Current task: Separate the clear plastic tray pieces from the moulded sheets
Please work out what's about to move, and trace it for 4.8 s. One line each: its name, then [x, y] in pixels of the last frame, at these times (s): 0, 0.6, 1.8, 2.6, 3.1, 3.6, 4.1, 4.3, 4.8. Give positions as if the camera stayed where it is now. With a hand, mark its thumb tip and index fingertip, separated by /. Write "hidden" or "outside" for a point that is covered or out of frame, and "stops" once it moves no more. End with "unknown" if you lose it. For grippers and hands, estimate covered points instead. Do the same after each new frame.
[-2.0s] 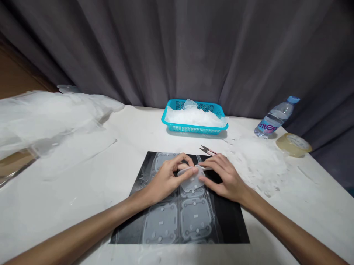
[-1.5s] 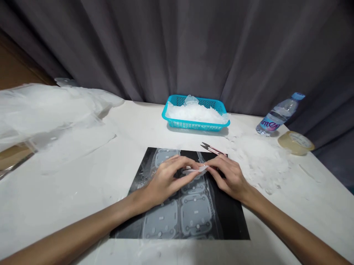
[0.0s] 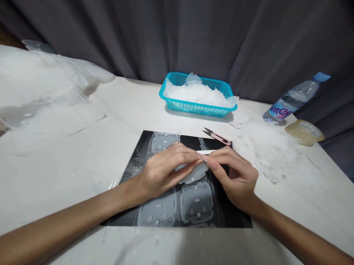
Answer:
pink-handled thread snips: [217, 137] [217, 137] [217, 137] [217, 137] [217, 137] [217, 137] [221, 138] [208, 148] [209, 149]
clear plastic tray piece: [194, 172] [198, 169] [197, 164] [195, 165] [196, 163] [191, 167] [188, 163] stops
left hand: [196, 166]/[205, 162] [198, 168]/[205, 166] [202, 154]/[203, 157] [202, 157]/[202, 158] [202, 155]/[202, 157] [204, 152]/[199, 158] [201, 147]/[198, 156] stops
right hand: [208, 163]/[204, 163] [209, 160]/[204, 159] [209, 157]/[208, 155] [207, 156]/[206, 154] [208, 155]/[206, 155] [215, 138]/[212, 136] [226, 138]/[218, 140] [212, 151]/[204, 145] [211, 152]/[201, 144]

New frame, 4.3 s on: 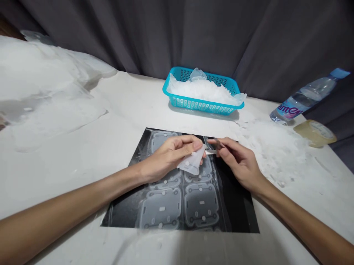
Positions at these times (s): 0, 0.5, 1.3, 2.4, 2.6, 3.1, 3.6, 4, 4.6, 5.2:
pink-handled thread snips: [214, 147] [217, 148] [214, 149] [217, 151] [216, 152] [221, 147] [229, 153] [231, 152] [311, 115] [246, 120]
clear plastic tray piece: [192, 160] [193, 162] [192, 162] [193, 167] [194, 167] [205, 166] [205, 170] [206, 169] hidden hidden
left hand: [207, 145]/[202, 155] [208, 146]/[201, 156] [207, 147]/[202, 156] [205, 150]/[204, 160] [205, 149]/[205, 159] [208, 146]/[200, 161] [210, 154]/[204, 164] [208, 148]/[203, 163] [212, 175]/[209, 176] [207, 178]/[207, 180]
right hand: [219, 151]/[209, 145] [218, 152]/[207, 143] [217, 155]/[207, 143] [221, 151]/[210, 140] [219, 149]/[208, 140] [222, 149]/[210, 141] [212, 157]/[213, 155] [213, 155]/[213, 155] [287, 116]/[306, 121] [244, 125]/[245, 122]

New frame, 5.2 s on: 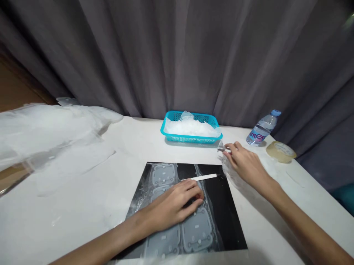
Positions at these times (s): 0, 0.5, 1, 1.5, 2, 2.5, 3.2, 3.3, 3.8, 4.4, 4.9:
pink-handled thread snips: [226, 149] [218, 144] [263, 132] [209, 160] [202, 157] [199, 158] stops
white pen-style craft knife: [204, 177] [204, 177] [204, 177] [204, 177] [204, 177] [201, 185] [192, 177] [193, 176] [191, 187] [192, 194] [188, 198]
left hand: [202, 201]/[203, 203] [190, 199]/[192, 201] [168, 200]/[163, 167] [170, 200]/[167, 168] [167, 193]/[167, 171] [166, 197]/[167, 174] [164, 198]/[163, 176] [165, 198]/[164, 176] [167, 198]/[163, 174] [168, 200]/[165, 175] [167, 198]/[164, 171]
right hand: [227, 152]/[228, 149] [216, 143]/[223, 136] [259, 133]/[261, 124] [213, 162]/[208, 154] [201, 157]/[199, 155] [208, 189]/[213, 188] [167, 186]/[170, 188] [167, 183]/[169, 190] [166, 193]/[168, 193] [174, 193]/[170, 197] [169, 191]/[162, 186]

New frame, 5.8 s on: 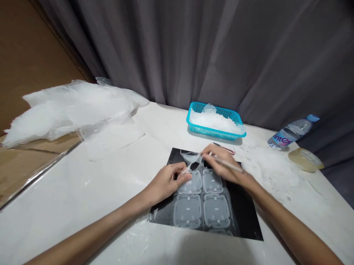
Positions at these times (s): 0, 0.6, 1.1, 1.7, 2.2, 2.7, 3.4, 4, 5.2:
white pen-style craft knife: [226, 163] [238, 152] [222, 172] [222, 175] [221, 179] [220, 163] [223, 175] [228, 167] [245, 180]
clear plastic tray piece: [192, 161] [197, 161] [187, 167] [185, 174] [185, 174] [180, 165] [183, 171] [187, 175] hidden
left hand: [192, 175]/[181, 181] [197, 174]/[189, 146] [194, 158]/[190, 160] [197, 166]/[186, 164] [196, 166]/[193, 168] [185, 151]/[180, 154] [187, 154]/[183, 160] [189, 158]/[184, 165] [188, 197]/[201, 166]
right hand: [207, 152]/[206, 156] [209, 157]/[204, 160] [199, 163]/[196, 167] [194, 171]/[197, 174] [195, 171]/[196, 176] [209, 147]/[207, 146] [197, 162]/[195, 170] [196, 164]/[198, 170] [223, 175]/[220, 173]

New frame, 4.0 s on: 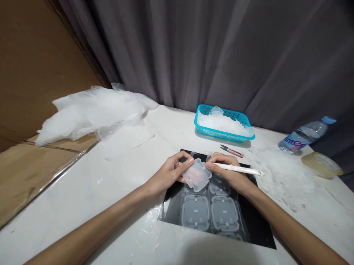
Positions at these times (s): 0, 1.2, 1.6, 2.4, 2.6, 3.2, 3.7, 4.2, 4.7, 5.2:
white pen-style craft knife: [237, 169] [258, 184] [253, 200] [250, 208] [249, 209] [248, 212] [256, 215] [299, 151] [271, 167] [266, 182]
clear plastic tray piece: [220, 185] [220, 185] [220, 185] [220, 185] [220, 185] [220, 185] [225, 183] [264, 137] [228, 187] [228, 190]
clear moulded plastic sheet: [209, 197] [206, 190] stops
left hand: [199, 158]/[193, 165] [197, 196]/[210, 167] [227, 206]/[228, 176] [223, 198]/[224, 175] [223, 198]/[224, 175] [223, 198]/[225, 175] [224, 200]/[218, 166] [223, 200]/[217, 160] [224, 187]/[228, 186] [221, 180]/[231, 184]
right hand: [205, 165]/[207, 170] [232, 176]/[230, 174] [230, 196]/[227, 197] [228, 195]/[224, 194] [227, 195]/[225, 195] [224, 193]/[220, 185] [223, 195]/[219, 190] [268, 136]/[264, 139] [241, 169]/[228, 157] [228, 174]/[228, 179]

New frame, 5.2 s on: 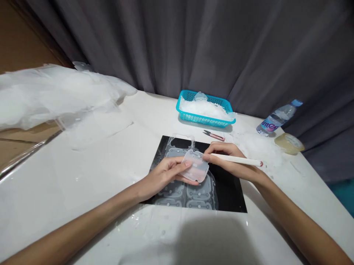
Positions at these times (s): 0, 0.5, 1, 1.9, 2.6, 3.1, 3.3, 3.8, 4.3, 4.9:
white pen-style craft knife: [237, 160] [235, 156] [227, 110] [197, 176] [203, 190] [196, 187] [200, 193] [201, 188] [204, 182] [212, 151]
left hand: [196, 162]/[207, 165] [175, 142]/[203, 168] [174, 173]/[180, 151] [175, 184]/[180, 152] [175, 183]/[181, 149] [176, 182]/[182, 150] [176, 180]/[178, 146] [178, 168]/[169, 167] [177, 175]/[170, 165] [177, 163]/[168, 146]
right hand: [203, 156]/[205, 162] [205, 155]/[206, 161] [213, 102]/[213, 109] [178, 176]/[177, 176] [180, 175]/[182, 180] [175, 174]/[174, 168] [176, 175]/[173, 170] [178, 171]/[176, 168] [181, 166]/[177, 165] [187, 149]/[186, 154]

